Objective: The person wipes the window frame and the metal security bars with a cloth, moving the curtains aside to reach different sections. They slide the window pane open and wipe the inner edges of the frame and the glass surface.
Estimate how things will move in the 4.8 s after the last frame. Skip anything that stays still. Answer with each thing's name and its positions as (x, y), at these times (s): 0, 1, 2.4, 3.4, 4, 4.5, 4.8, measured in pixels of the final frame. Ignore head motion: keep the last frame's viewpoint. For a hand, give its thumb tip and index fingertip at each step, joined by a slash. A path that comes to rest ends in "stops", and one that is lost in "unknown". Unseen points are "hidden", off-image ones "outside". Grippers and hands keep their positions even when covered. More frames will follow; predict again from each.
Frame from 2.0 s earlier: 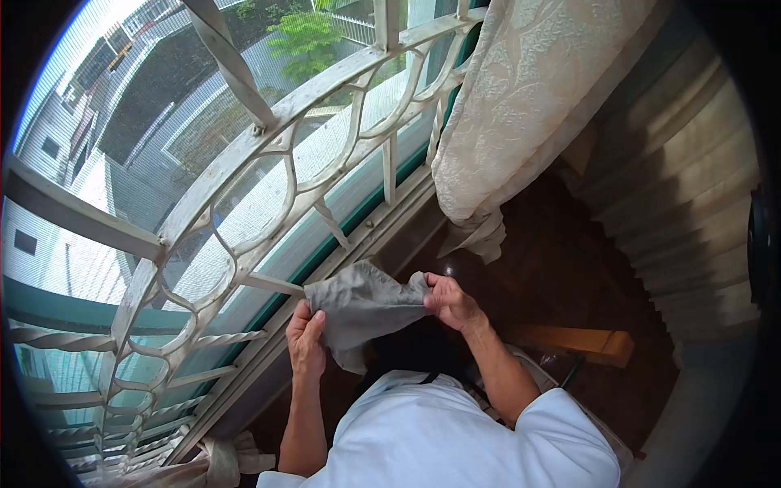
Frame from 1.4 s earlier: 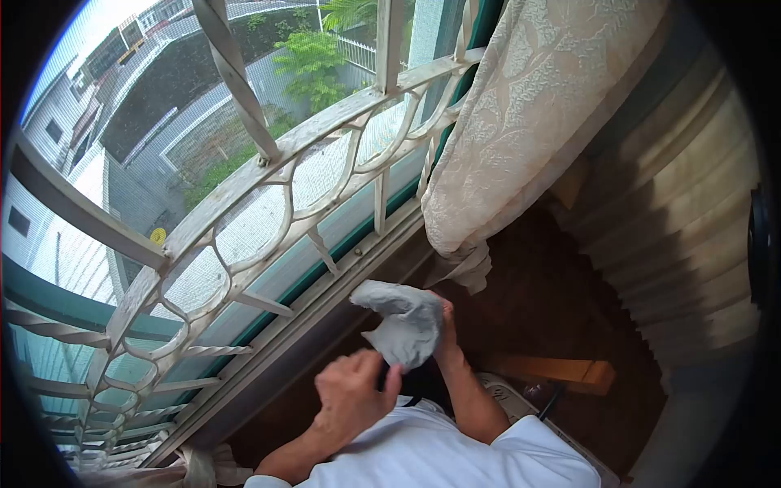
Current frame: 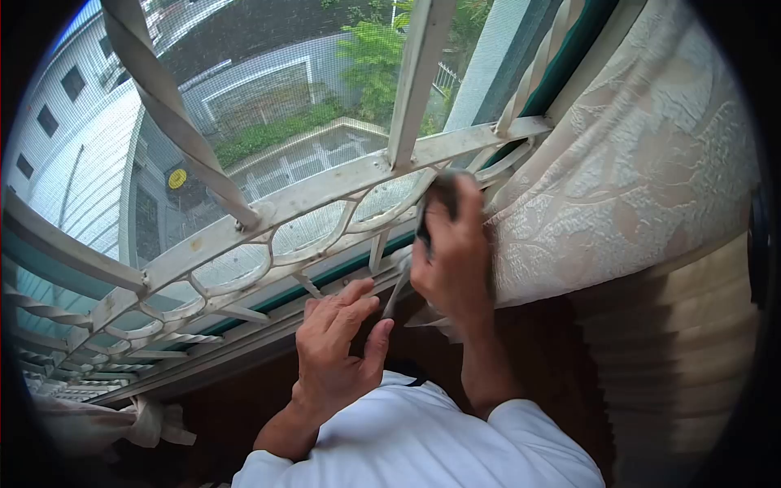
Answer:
grey cleaning cloth: (437, 205) (348, 271) (345, 334) (268, 310) (269, 302) (245, 277) (246, 343)
left hand: (386, 321)/(376, 298) (294, 335)/(289, 332) (343, 349)/(326, 323) (282, 311)/(259, 298) (279, 310)/(249, 295) (264, 307)/(236, 272) (211, 328)/(176, 306)
right hand: (429, 220)/(436, 182) (343, 301)/(348, 257) (323, 318)/(315, 292) (322, 278)/(296, 258) (318, 274)/(290, 256) (321, 273)/(293, 258) (320, 283)/(297, 273)

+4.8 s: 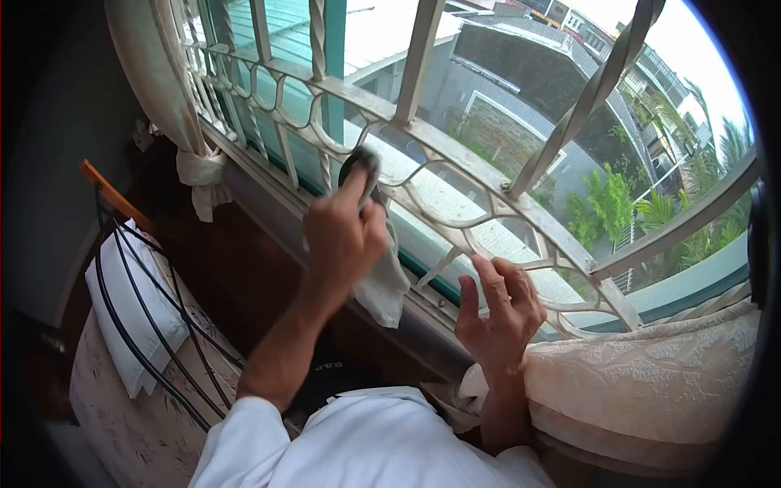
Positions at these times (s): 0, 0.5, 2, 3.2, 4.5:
grey cleaning cloth: (376, 238) (390, 186) (378, 214) (351, 187) (302, 127)
left hand: (376, 200)/(376, 160) (376, 191)/(380, 161) (391, 198)/(395, 176) (363, 206)/(352, 157) (315, 135)/(321, 108)
right hand: (471, 277)/(478, 254) (430, 254)/(434, 212) (439, 245)/(439, 223) (449, 244)/(436, 215) (430, 238)/(418, 217)

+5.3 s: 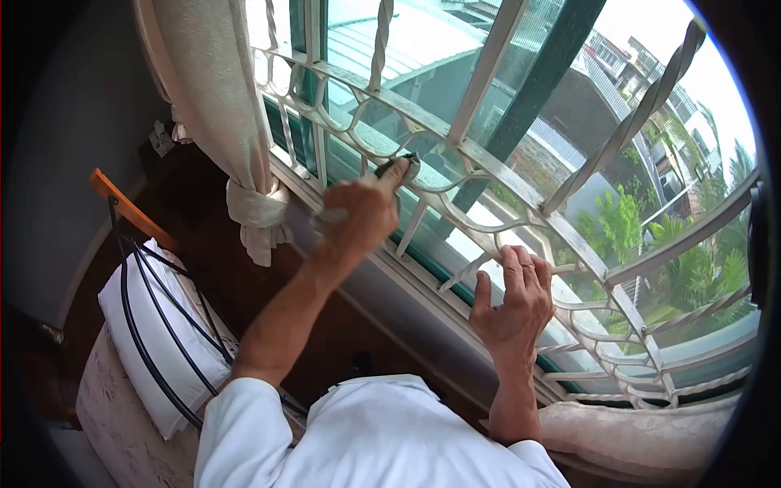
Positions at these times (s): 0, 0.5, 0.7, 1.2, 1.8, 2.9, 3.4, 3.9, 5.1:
grey cleaning cloth: (393, 173) (372, 190) (395, 202) (379, 224) (353, 254) (165, 29) (216, 119) (370, 153) (364, 129)
left hand: (390, 196)/(397, 161) (394, 198)/(382, 157) (409, 220)/(401, 173) (386, 226)/(382, 201) (317, 325)/(328, 254) (176, 130)/(206, 18) (169, 156)/(185, 79) (377, 167)/(378, 144) (391, 154)/(395, 118)
right hand: (487, 277)/(508, 246) (486, 277)/(506, 245) (487, 274)/(508, 241) (489, 279)/(508, 244) (645, 437)/(682, 385) outside/(721, 310) (460, 369)/(612, 317) (409, 230)/(428, 206) (457, 216)/(491, 163)

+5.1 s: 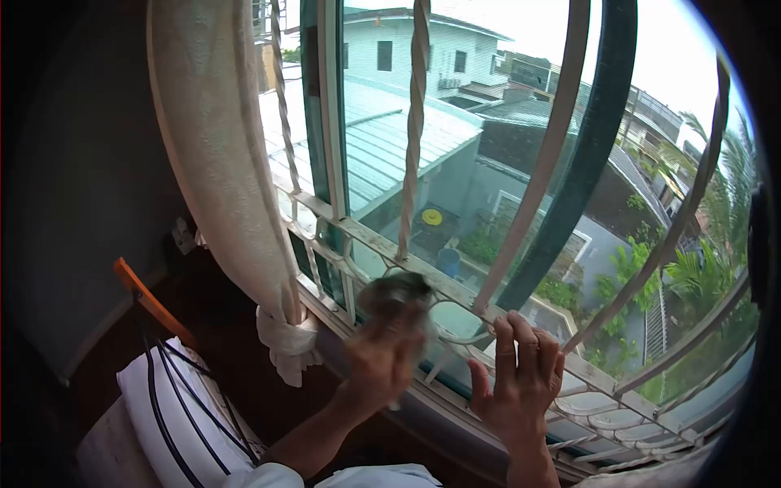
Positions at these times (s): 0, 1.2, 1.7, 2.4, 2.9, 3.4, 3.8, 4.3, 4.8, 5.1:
grey cleaning cloth: (394, 299) (351, 277) (328, 257) (305, 233) (305, 276) (352, 372) (367, 389) (429, 439) hidden hidden
left hand: (419, 319)/(421, 287) (369, 287)/(368, 267) (344, 262)/(341, 250) (305, 237)/(305, 222) (302, 278)/(303, 265) (341, 355)/(357, 350) (380, 363)/(396, 359) (446, 415)/(466, 400) outside (621, 471)/(642, 463)
right hand: (478, 362)/(504, 318) (481, 364)/(502, 319) (482, 353)/(503, 320) (387, 333)/(395, 301) (390, 320)/(394, 300) (381, 360)/(375, 342) (398, 395)/(378, 372) (461, 455)/(453, 420) unknown

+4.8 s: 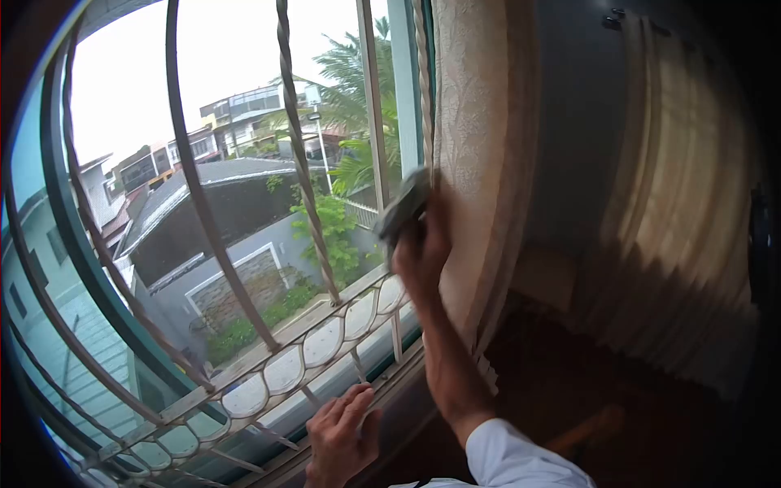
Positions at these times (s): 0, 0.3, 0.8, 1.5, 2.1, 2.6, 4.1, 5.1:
grey cleaning cloth: (404, 210) (466, 153) (429, 182) outside (427, 212) (401, 0) outside (386, 197)
cream floral knotted curtain: (482, 165) (517, 125) (503, 107) stops
left hand: (373, 408)/(371, 392) (378, 349)/(376, 328) (382, 270)/(383, 256) (382, 274)/(378, 261) (381, 277)/(383, 263) (381, 282)/(381, 269) (376, 285)/(373, 276) (373, 283)/(373, 274)
right hand: (414, 213)/(421, 184) (472, 159)/(479, 138) (421, 193)/(435, 166) outside (421, 226)/(426, 207) outside outside (375, 188)/(396, 166)

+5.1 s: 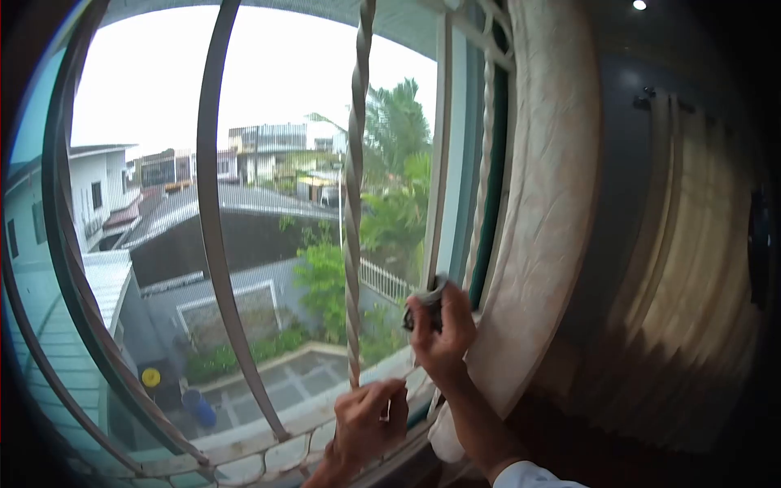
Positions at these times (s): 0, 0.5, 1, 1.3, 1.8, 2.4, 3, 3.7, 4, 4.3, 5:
grey cleaning cloth: (426, 305) (451, 203) (445, 433) (420, 447) (404, 438) (371, 307) (389, 38) (417, 432) (409, 461) outside (285, 400)
left hand: (400, 388)/(403, 382) (405, 386)/(408, 378) (426, 436)/(407, 423) (389, 453)/(390, 447) (424, 471)/(421, 460) (287, 415)/(284, 418) (284, 404)/(283, 411) (374, 461)/(367, 450) (389, 478)/(376, 464) outside/(354, 474) (307, 397)/(278, 388)
right hand: (416, 293)/(441, 274) (453, 186)/(453, 179) (469, 426)/(424, 398) (430, 428)/(425, 418) (429, 445)/(408, 450) (355, 317)/(369, 278) (376, 17)/(390, 23) (455, 397)/(427, 403) (423, 444)/(411, 442) (361, 467)/(354, 454) (364, 392)/(375, 380)

